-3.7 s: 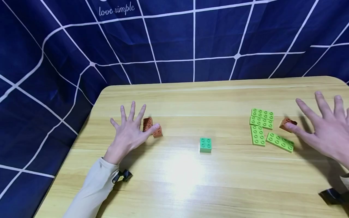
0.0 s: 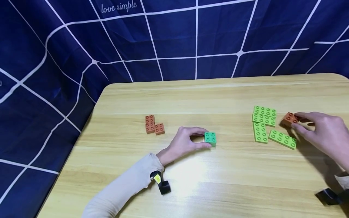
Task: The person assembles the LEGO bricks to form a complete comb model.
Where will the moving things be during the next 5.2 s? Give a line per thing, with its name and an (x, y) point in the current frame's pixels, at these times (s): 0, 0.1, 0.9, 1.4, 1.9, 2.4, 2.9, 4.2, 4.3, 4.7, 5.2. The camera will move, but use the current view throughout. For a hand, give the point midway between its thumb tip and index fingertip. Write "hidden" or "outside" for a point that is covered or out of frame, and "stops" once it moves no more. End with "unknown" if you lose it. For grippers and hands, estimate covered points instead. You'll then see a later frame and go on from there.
green square brick: (210, 139) (210, 139) (212, 139) (212, 138) (212, 138) (212, 139) (212, 142) (215, 145) stops
brown square brick: (290, 119) (290, 118) (271, 119) (250, 122) (240, 124) (228, 128) (217, 136) stops
right hand: (303, 117) (301, 115) (283, 121) (260, 123) (250, 125) (236, 129) (224, 136) (223, 138) stops

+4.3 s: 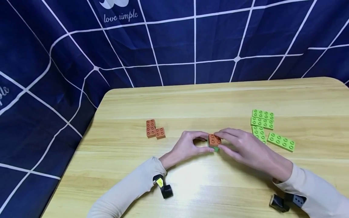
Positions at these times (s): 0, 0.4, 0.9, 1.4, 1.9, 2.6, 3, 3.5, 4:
left hand: (218, 145) (218, 145) (218, 139) (220, 141) (219, 141) (218, 141) (218, 138) stops

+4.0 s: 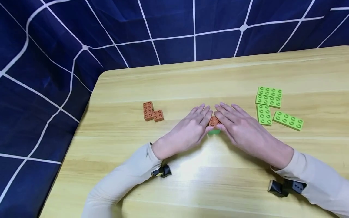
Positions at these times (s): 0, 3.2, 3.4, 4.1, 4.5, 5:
lime green 2x4 plate: (288, 121) hidden (288, 115) (275, 113) (263, 112) (253, 114)

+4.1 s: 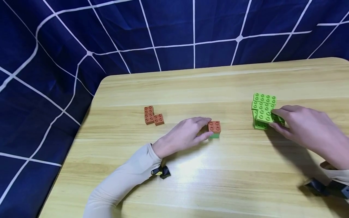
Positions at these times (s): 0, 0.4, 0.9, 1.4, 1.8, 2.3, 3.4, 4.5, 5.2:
lime green 2x4 plate: (270, 117) (259, 116) (250, 117) (239, 118) (234, 120) (223, 123) (221, 125) stops
right hand: (281, 119) (269, 118) (259, 120) (248, 121) (241, 123) (231, 124) (225, 127) (226, 128) (221, 123)

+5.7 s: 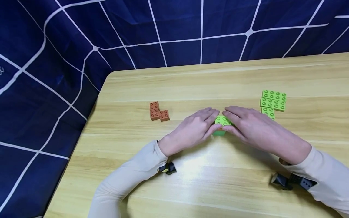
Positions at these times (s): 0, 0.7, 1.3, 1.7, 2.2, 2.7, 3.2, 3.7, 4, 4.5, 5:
brown square brick: (164, 116) (164, 116) (164, 116) (164, 116) (164, 116) (164, 116) (164, 116) (164, 116) (164, 116) (164, 115) (172, 111)
left hand: (226, 120) (226, 120) (225, 119) (226, 119) (227, 122) (227, 124) (223, 119) (183, 103) (170, 115) (164, 117) (174, 114)

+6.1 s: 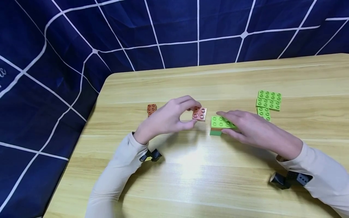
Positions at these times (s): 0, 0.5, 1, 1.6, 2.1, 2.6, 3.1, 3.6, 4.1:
brown square brick: (200, 114) (210, 118) (212, 119) (213, 119) (213, 120) (213, 119) stops
left hand: (203, 114) (214, 118) (216, 119) (217, 120) (218, 119) (218, 120) (218, 121) (219, 116) (220, 117)

